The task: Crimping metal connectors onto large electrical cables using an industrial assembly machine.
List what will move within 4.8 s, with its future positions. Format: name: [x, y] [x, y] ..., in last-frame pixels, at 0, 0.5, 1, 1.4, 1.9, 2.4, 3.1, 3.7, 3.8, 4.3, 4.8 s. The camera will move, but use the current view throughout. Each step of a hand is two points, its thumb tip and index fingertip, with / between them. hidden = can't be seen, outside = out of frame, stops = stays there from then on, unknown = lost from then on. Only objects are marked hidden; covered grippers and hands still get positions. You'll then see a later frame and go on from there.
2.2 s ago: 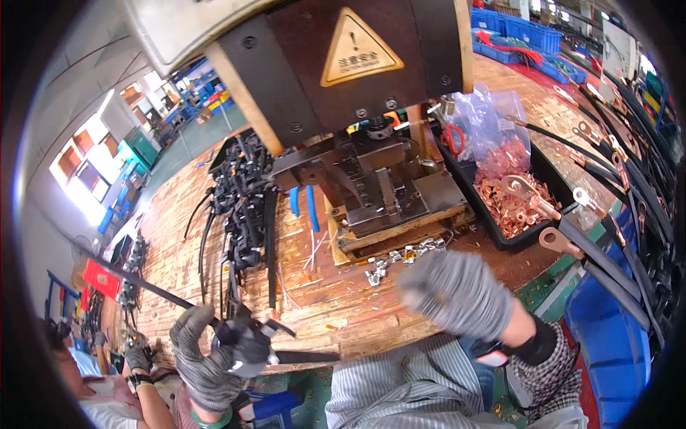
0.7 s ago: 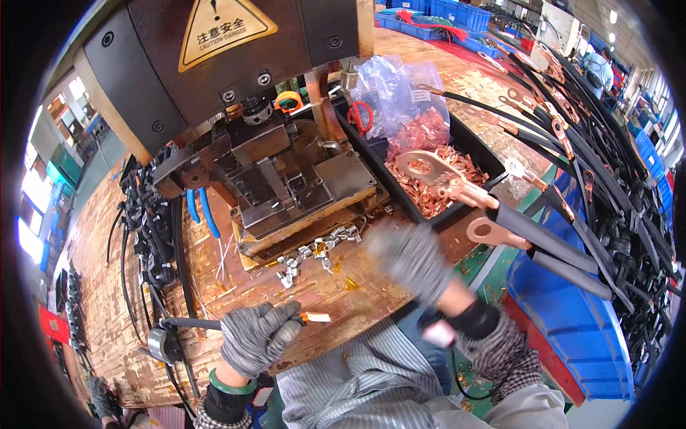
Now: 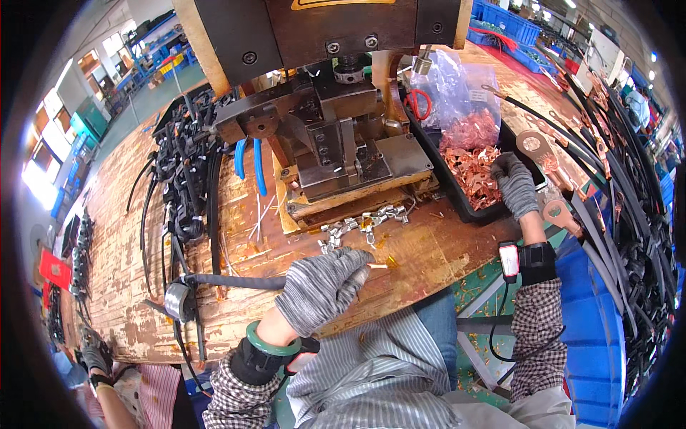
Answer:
black cable assembly with round module: [180, 300] [181, 300] [180, 298] [183, 298] [180, 298] [180, 297] [188, 282] [293, 184] [294, 183] [294, 184] [301, 189]
copper ring lug: hidden hidden hidden [449, 174] [381, 239] [363, 243] [360, 170] [348, 162] [351, 162] [350, 160] [353, 171]
left hand: [363, 273]/[363, 261] [362, 268]/[364, 252] [340, 253]/[340, 237] [342, 252]/[341, 235] [345, 250]/[343, 236] [347, 253]/[348, 232] [301, 199]/[294, 205] [283, 191]/[278, 199] [284, 190]/[281, 199] [284, 191]/[278, 198] [288, 200]/[284, 213]
right hand: [494, 169]/[496, 164] [482, 183]/[480, 176] [463, 178]/[473, 176] [467, 176]/[467, 171] [395, 235]/[393, 228] [379, 242]/[372, 238] [385, 162]/[375, 156] [360, 148]/[354, 145] [360, 150]/[356, 147] [371, 142]/[373, 143] [435, 197]/[429, 193]

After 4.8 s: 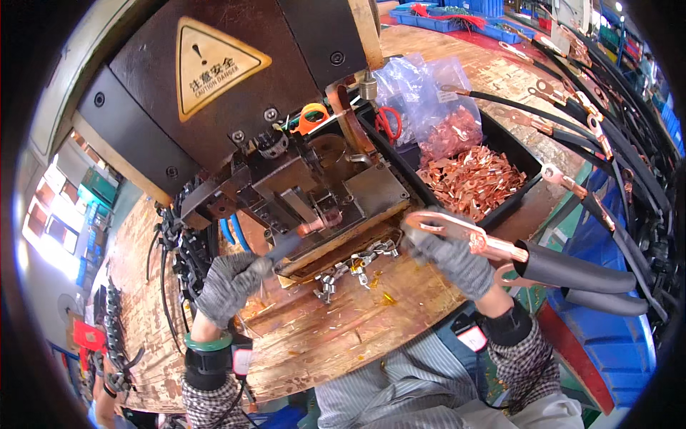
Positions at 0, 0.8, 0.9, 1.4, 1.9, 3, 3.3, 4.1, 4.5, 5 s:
black cable assembly with round module: [279, 251] [225, 355] [230, 353] [252, 326] [230, 351] [227, 352] [231, 350] [227, 355] [226, 351] [242, 337]
copper ring lug: [326, 220] [389, 310] [384, 315] [409, 315] [398, 313] [396, 313] [397, 313] [400, 313] hidden hidden
metal hex key: hidden [380, 216] [379, 213] [368, 194] [344, 152] [283, 185] [253, 181] [264, 168] [269, 162] [360, 318]
left hand: [268, 266]/[269, 275] [310, 352]/[295, 329] [312, 353]/[299, 331] [330, 337]/[317, 311] [317, 351]/[301, 327] [316, 355]/[301, 331] [320, 355]/[303, 331] [319, 357]/[302, 334] [317, 353]/[300, 331] [320, 344]/[304, 321]
right hand: [412, 230]/[408, 225] [398, 217]/[404, 216] [405, 217]/[410, 214] [458, 183]/[450, 162] [389, 185]/[391, 174] [303, 204]/[294, 219] [235, 191]/[239, 211] [301, 171]/[296, 188] [280, 165]/[272, 182] [382, 339]/[380, 325]

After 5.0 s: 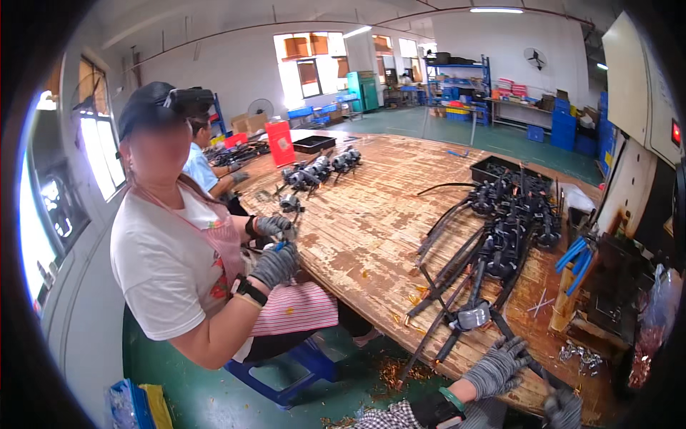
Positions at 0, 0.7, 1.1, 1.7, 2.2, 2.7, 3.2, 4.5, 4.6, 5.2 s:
black cable assembly with round module: [473, 316] [470, 315] [469, 318] [465, 311] [462, 312] [461, 311] [469, 314] [460, 314] [457, 314] [465, 311]
metal hex key: [549, 384] [553, 387] [553, 391] [572, 394] [656, 264] [653, 251] hidden hidden hidden hidden
right hand: [545, 406]/[546, 400] [543, 416]/[550, 403] [544, 416]/[551, 403] [567, 407]/[565, 400] [642, 270]/[645, 263] [637, 267]/[641, 258] [587, 393]/[597, 385] [587, 398]/[593, 391] [584, 396]/[588, 392] [626, 364]/[622, 363]

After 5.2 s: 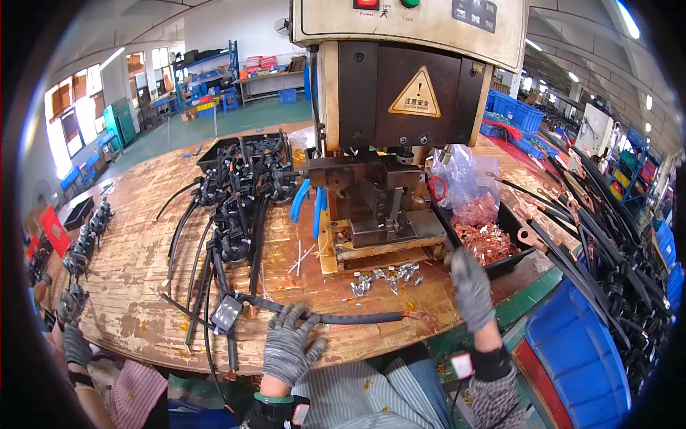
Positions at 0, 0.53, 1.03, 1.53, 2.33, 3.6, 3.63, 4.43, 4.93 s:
black cable assembly with round module: [226, 314] [226, 316] hidden hidden [227, 316] [227, 313] [226, 313] [231, 309] [200, 308]
right hand: [449, 261]/[447, 260] [429, 181]/[436, 178] [427, 186]/[432, 186] [428, 178]/[434, 180] [394, 287]/[395, 284] [425, 293]/[425, 286] [425, 295]/[425, 287] [447, 288]/[446, 278] [394, 369]/[393, 360]

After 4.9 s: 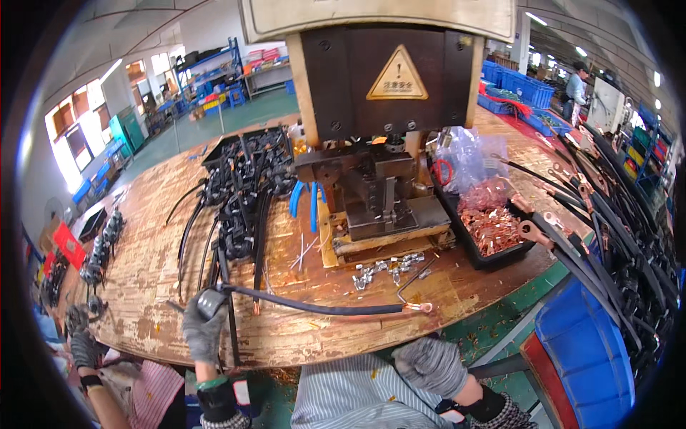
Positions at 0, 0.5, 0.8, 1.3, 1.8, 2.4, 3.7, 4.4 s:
black cable assembly with round module: [210, 304] [187, 352] [226, 392] [284, 388] [287, 384] [261, 390] [264, 419] [268, 394]
copper ring lug: [421, 308] [441, 251] [383, 131] [406, 131] [411, 133] [351, 45] [499, 221] [526, 49]
left hand: [225, 309]/[209, 292] [200, 345]/[179, 332] [225, 385]/[230, 375] [289, 397]/[289, 372] [293, 395]/[294, 367] [253, 402]/[273, 378] [271, 408]/[273, 386] [264, 399]/[276, 380]
right hand: [398, 363]/[398, 353] [290, 316]/[278, 305] [270, 275]/[266, 302] [335, 244]/[327, 274] [342, 245]/[332, 278] [401, 148]/[414, 138] [499, 236]/[456, 236] [453, 323]/[435, 268]

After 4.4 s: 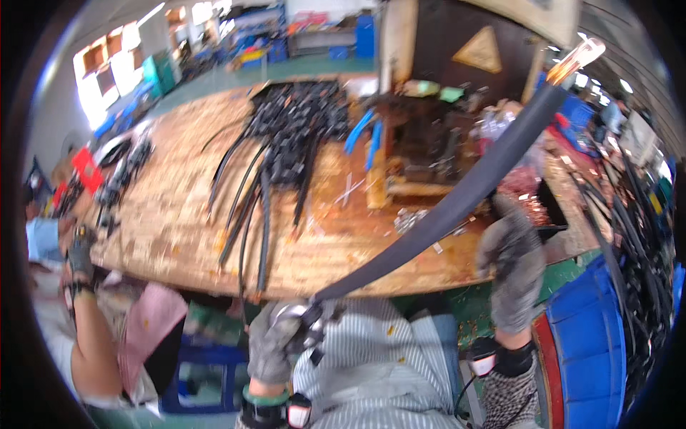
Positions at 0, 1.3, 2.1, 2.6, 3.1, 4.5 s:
black cable assembly with round module: [297, 320] [448, 271] [487, 324] [523, 356] [495, 353] hidden
left hand: [295, 322]/[306, 308] [355, 324]/[365, 319] [414, 303]/[422, 271] [484, 176]/[478, 122] [465, 164]/[455, 110] [410, 361]/[428, 338]
right hand: [514, 244]/[496, 202] [490, 235]/[474, 248] [530, 297]/[518, 302] [567, 333]/[550, 340] [531, 342]/[527, 340] unknown

